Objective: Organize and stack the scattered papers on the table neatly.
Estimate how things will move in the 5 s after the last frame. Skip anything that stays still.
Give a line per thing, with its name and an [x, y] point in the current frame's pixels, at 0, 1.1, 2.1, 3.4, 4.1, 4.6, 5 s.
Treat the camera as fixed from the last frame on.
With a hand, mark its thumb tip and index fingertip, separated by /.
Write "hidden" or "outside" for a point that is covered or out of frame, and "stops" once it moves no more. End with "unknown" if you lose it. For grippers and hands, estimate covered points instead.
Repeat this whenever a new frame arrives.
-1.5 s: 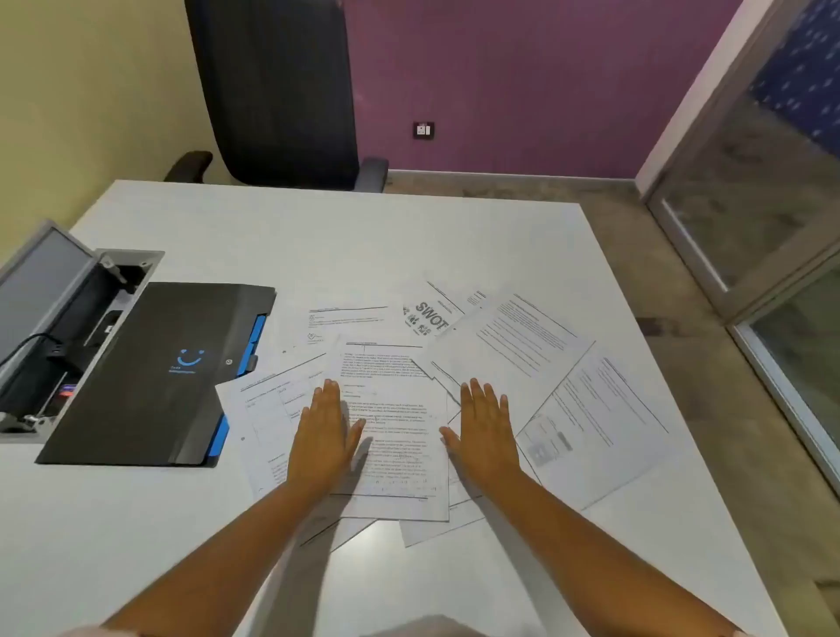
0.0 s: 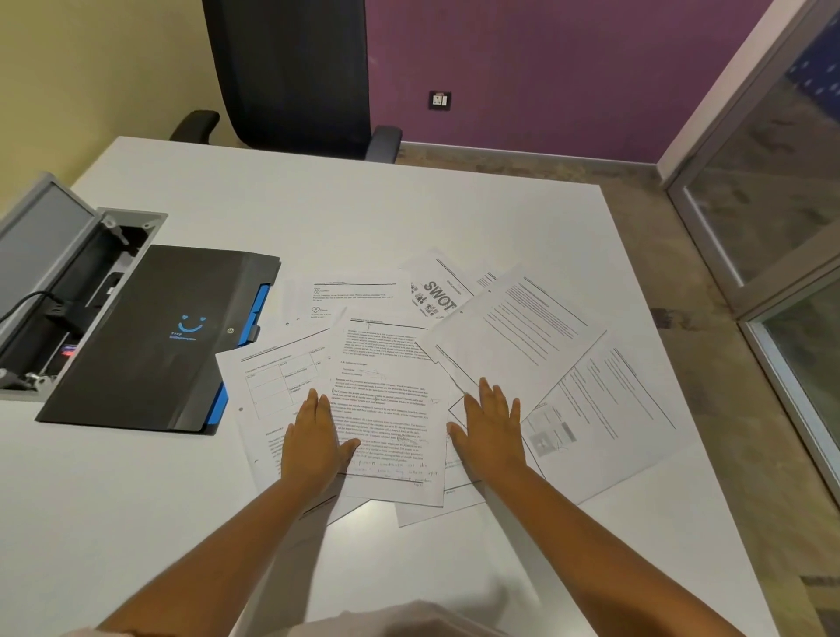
sheet with dense text: [385, 410] [389, 412] [360, 298] hidden hidden hidden hidden
sheet with paragraph and spaced lines: [513, 341] [497, 340] [442, 307] [419, 366] [278, 414] stops
sheet with table and text: [286, 410] [286, 410] hidden [323, 376] [394, 416] [403, 397] [448, 339]
left hand: [358, 434]/[321, 392] [334, 393]/[334, 406] [364, 329]/[363, 312] [325, 382]/[345, 399] [212, 448]/[203, 450] [281, 418]/[273, 405] [380, 394]/[385, 402]
right hand: [448, 415]/[467, 390] [439, 404]/[445, 367] [471, 332]/[480, 324] [467, 377]/[470, 368] [465, 415]/[462, 416] [477, 392]/[476, 392] [516, 388]/[514, 385]

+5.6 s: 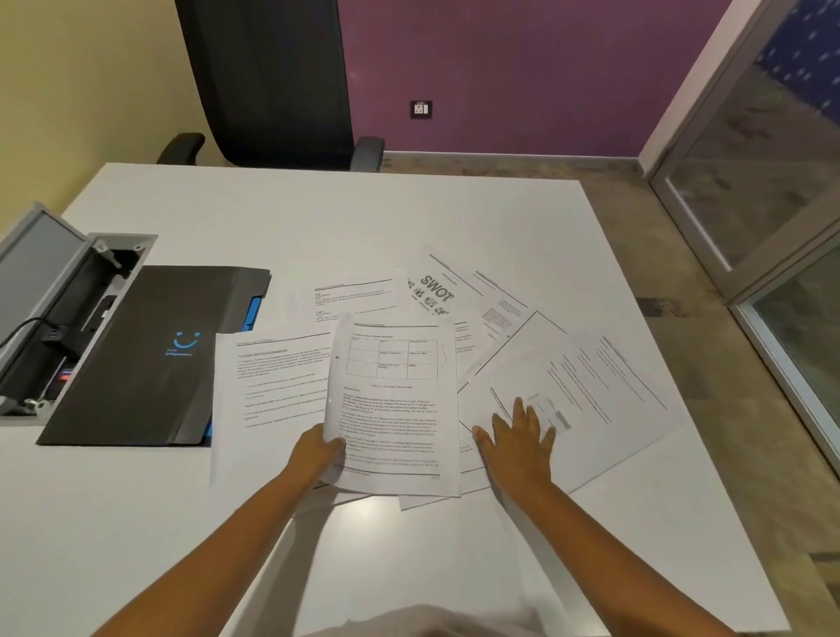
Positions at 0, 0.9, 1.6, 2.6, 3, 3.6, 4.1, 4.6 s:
sheet with table and text: [394, 405] [360, 391] [365, 315] hidden hidden hidden hidden hidden
sheet with grey matrix diagram: [587, 405] [423, 400] [442, 327] [281, 412] [275, 435] [273, 375] [261, 403] [283, 460]
bordered chapter title sheet: [518, 368] [518, 368] [518, 368] [518, 368] [518, 368] [518, 368] [518, 368] [539, 417]
left hand: [341, 440]/[339, 435] [356, 403]/[351, 417] [373, 386]/[372, 364] [239, 443]/[230, 441] [261, 469]/[253, 471] [270, 431]/[262, 401] [269, 446]/[256, 430] [248, 476]/[241, 465]
right hand: [478, 426]/[494, 412] [411, 514]/[381, 488] [474, 355]/[482, 346] [361, 449]/[369, 432] [375, 459]/[386, 436] [383, 428]/[384, 402] [408, 428]/[402, 399] [464, 461]/[458, 430]

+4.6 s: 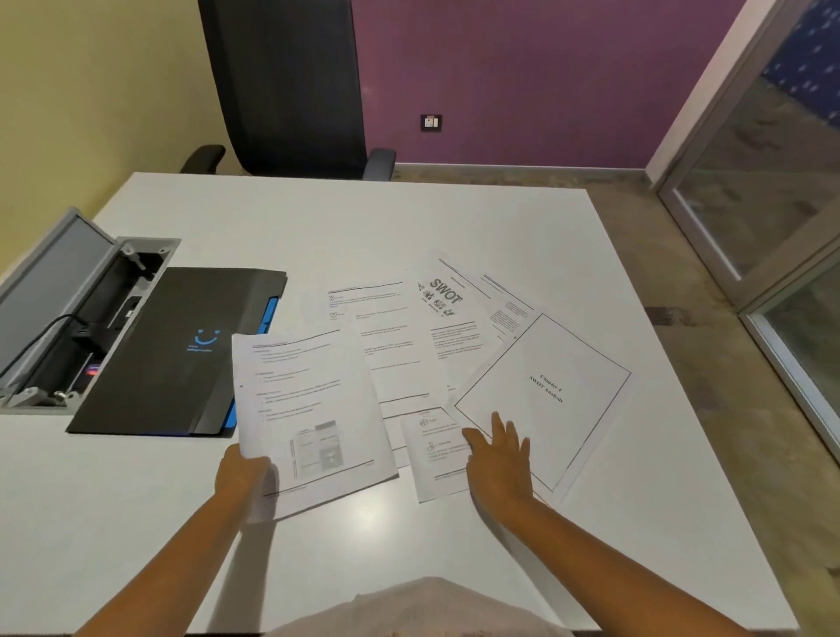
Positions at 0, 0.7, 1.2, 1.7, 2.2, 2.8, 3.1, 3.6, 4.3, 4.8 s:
sheet with grey matrix diagram: [311, 420] [273, 391] stops
bordered chapter title sheet: [543, 398] [553, 393] [556, 387] [510, 371] [376, 399] [364, 395] [362, 397] [369, 387] [325, 397] [326, 338]
sheet with column of icons: [383, 345] [383, 345] [383, 345] [383, 345] [383, 345] [383, 345] [421, 331] [457, 342] [392, 370] [408, 329]
left hand: [265, 464]/[258, 454] [272, 426]/[263, 413] [320, 429]/[325, 418] [332, 421]/[343, 423] [326, 422]/[336, 431] [302, 437]/[309, 435] [298, 444]/[307, 440] [306, 431]/[314, 433] [348, 402]/[349, 411] [360, 384]/[364, 370]
right hand: [472, 454]/[466, 425] [478, 450]/[479, 416] [469, 441]/[474, 415] [443, 409]/[452, 370] [394, 463]/[383, 473] [434, 387]/[428, 395] [472, 373]/[469, 362] [515, 391]/[520, 385] [436, 430]/[440, 423] [476, 373]/[491, 349]

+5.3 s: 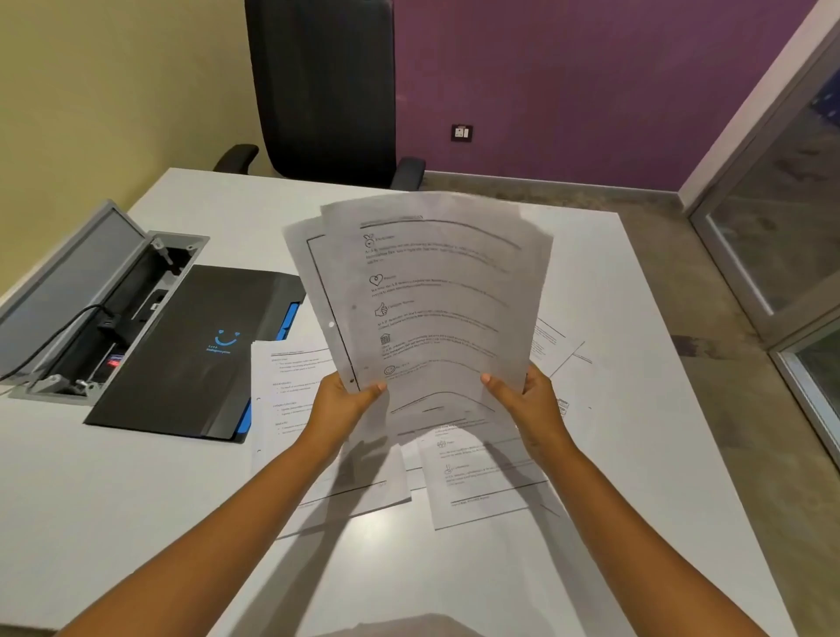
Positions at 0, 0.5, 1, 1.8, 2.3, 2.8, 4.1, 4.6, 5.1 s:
sheet with column of icons: [436, 313] [430, 363] [348, 381] [354, 337] [371, 360] [367, 364] [290, 413] stops
sheet with text and bullet list: [479, 466] [479, 466] [479, 466] [479, 466] [479, 466] [479, 466] [540, 349] [408, 384] [388, 411]
left hand: [384, 381]/[375, 358] [381, 384]/[372, 365] [285, 401]/[277, 395] [294, 399]/[290, 381] [329, 377]/[324, 359] [326, 395]/[321, 386] [322, 407]/[326, 414] [313, 382]/[357, 389] [324, 444]/[328, 444]
right hand: [483, 375]/[490, 355] [472, 403]/[475, 387] [414, 414]/[422, 390] [418, 414]/[419, 392] [409, 386]/[422, 364] [409, 415]/[417, 388] [594, 403]/[587, 394] [480, 398]/[478, 391] [480, 395]/[479, 390]

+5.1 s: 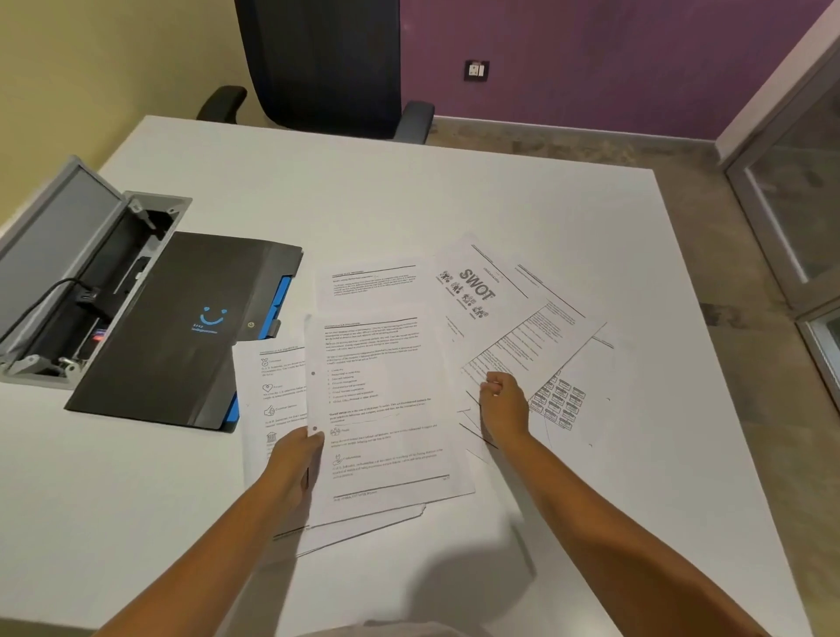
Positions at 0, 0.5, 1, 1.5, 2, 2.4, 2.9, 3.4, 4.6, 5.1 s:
sheet with text and bullet list: [385, 410] [385, 407] [384, 412] [341, 422] [325, 363] [320, 282] hidden hidden hidden hidden
mostly blank sheet with one paragraph: [374, 289] [411, 298] [539, 290] [417, 394] [415, 374] [434, 324] [394, 355] [334, 425] [358, 394] [353, 380]
left hand: [318, 437]/[323, 434] [316, 436]/[325, 434] [320, 433]/[323, 437] [344, 400]/[345, 413] [343, 400]/[343, 383] [332, 355]/[336, 342] [330, 407]/[311, 389] [275, 464]/[260, 475] [303, 398]/[296, 371] [327, 417]/[318, 401]
right hand: [488, 384]/[487, 377] [477, 360]/[472, 361] [601, 355]/[595, 351] [479, 443]/[478, 441] [484, 454]/[488, 422] [474, 376]/[486, 359] [454, 440]/[444, 426] [387, 471]/[400, 450] [416, 399]/[424, 392] [419, 426]/[419, 417]

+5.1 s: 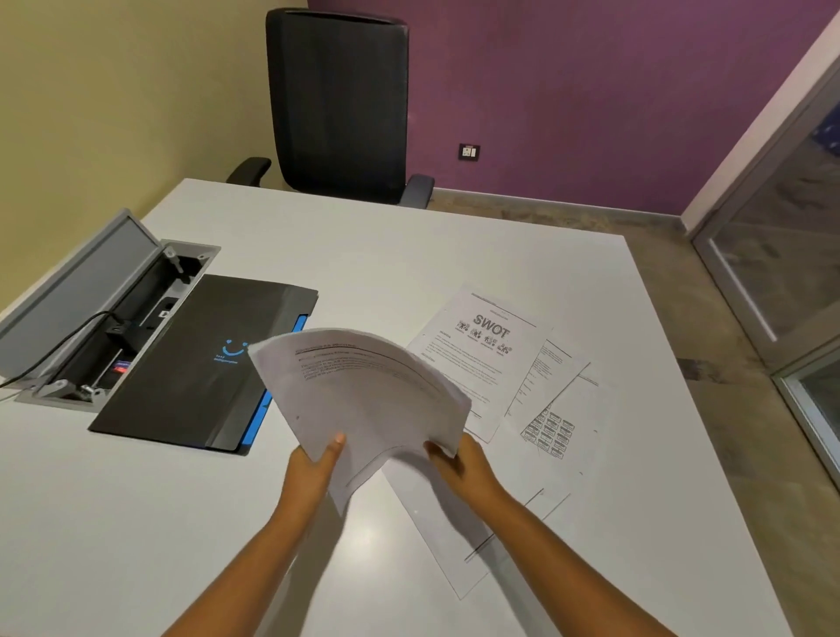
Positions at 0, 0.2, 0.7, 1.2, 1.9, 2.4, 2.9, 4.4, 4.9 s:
mostly blank sheet with one paragraph: [367, 401] [359, 411] [338, 478] [344, 470] [353, 459] [303, 429] stops
sheet with two award pictures: [459, 506] [459, 506] [459, 506] [483, 472] [606, 430] [507, 407] [386, 446] [396, 437] [434, 329]
sheet with organization chart: [550, 433] [550, 433] [550, 433] [550, 433] [550, 433] [550, 433] [550, 433] [611, 444] [418, 457]
left hand: [344, 431]/[334, 420] [313, 422]/[305, 418] [297, 471]/[293, 479] [300, 466]/[291, 471] [307, 451]/[291, 446] [340, 413]/[356, 422] [338, 467]/[335, 470] [342, 453]/[341, 456] [394, 448]/[404, 464]
right hand: [426, 443]/[425, 437] [444, 443]/[435, 422] [511, 457]/[528, 436] [549, 451]/[544, 457] [695, 494]/[688, 490] [590, 451]/[579, 448] [557, 466]/[572, 471] [642, 502]/[627, 496] [496, 467]/[497, 465]

